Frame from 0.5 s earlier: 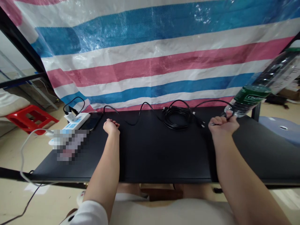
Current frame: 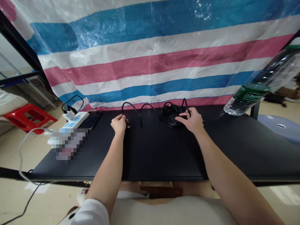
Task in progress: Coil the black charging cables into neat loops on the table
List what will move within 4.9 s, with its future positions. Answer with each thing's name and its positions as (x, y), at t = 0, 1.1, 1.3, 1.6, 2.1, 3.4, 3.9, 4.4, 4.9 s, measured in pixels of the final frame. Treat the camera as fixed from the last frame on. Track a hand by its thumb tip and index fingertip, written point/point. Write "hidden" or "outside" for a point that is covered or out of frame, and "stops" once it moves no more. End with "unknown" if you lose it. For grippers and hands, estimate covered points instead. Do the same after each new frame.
black charging cable: (154, 109) (185, 103) (178, 104) (171, 107) (164, 110) (148, 122) (144, 115) stops
black charging cable: hidden hidden hidden hidden hidden hidden hidden (179, 115) (183, 110)
left hand: (124, 116)/(124, 114) (129, 115)/(128, 117) (135, 116)/(134, 118) (143, 119)/(141, 120) (157, 126)/(153, 117) (152, 132)/(144, 121) (142, 124)/(141, 123) (142, 126)/(139, 117) (144, 121)/(139, 115)

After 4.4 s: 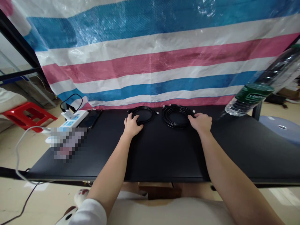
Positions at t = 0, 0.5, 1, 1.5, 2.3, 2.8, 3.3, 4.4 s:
black charging cable: (180, 115) (183, 109) (173, 107) (160, 106) (164, 107) (164, 108) (153, 109) (163, 108)
left hand: (141, 126)/(139, 116) (144, 121)/(139, 114) (156, 120)/(155, 117) (123, 107)/(125, 118) (122, 109)/(124, 115) (109, 110)/(113, 117) (123, 107)/(125, 115) (137, 110)/(137, 118)
right hand: (187, 116)/(191, 116) (197, 106)/(196, 110) (177, 112)/(176, 112) (190, 114)/(190, 116) (205, 107)/(208, 112) (224, 99)/(214, 112) (170, 116)/(175, 118) (174, 110)/(180, 117)

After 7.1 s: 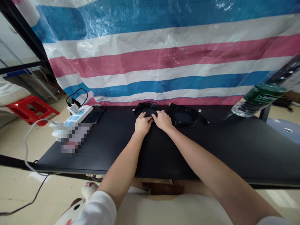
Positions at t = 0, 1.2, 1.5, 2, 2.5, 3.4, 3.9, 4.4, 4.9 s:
black charging cable: hidden hidden (187, 105) (180, 107) (172, 109) (180, 104) (171, 103) (177, 108) (178, 106)
left hand: (150, 120)/(152, 117) (149, 120)/(147, 115) (151, 117)/(148, 112) (165, 121)/(165, 116) (141, 106)/(144, 113) (117, 106)/(121, 112) (130, 105)/(130, 112) unknown

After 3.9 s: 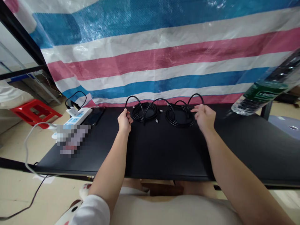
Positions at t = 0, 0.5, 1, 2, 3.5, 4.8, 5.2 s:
black charging cable: (168, 104) (174, 108) (174, 106) (177, 105) (145, 108) (145, 111) (145, 111)
right hand: (198, 101)/(194, 108) (175, 114)/(186, 113) (193, 102)/(190, 111) (183, 103)/(189, 112) (152, 109)/(155, 110) (188, 118)/(192, 115) (189, 119)/(190, 117)

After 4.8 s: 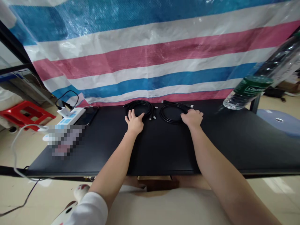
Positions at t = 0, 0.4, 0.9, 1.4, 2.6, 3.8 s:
black charging cable: (174, 113) (174, 113) (175, 110) (173, 115) (176, 112) (152, 114)
left hand: (139, 119)/(143, 114) (142, 120)/(145, 114) (146, 117)/(140, 106) (144, 115)/(144, 108) (145, 116)/(142, 108) (120, 104)/(128, 116)
right hand: (181, 114)/(186, 112) (182, 115)/(183, 113) (188, 105)/(187, 103) (187, 109)/(185, 110) (188, 97)/(185, 103) (186, 110)/(183, 104)

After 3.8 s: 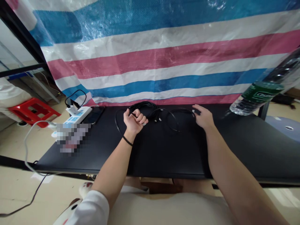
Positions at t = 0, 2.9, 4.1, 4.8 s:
black charging cable: (160, 115) (170, 108) (166, 108) (140, 104)
left hand: (127, 104)/(135, 117) (138, 110)/(138, 116) (160, 116)/(159, 118) (133, 111)/(133, 113)
right hand: (192, 113)/(189, 107) (184, 104)/(191, 112) (176, 104)/(179, 115) (147, 104)/(149, 106)

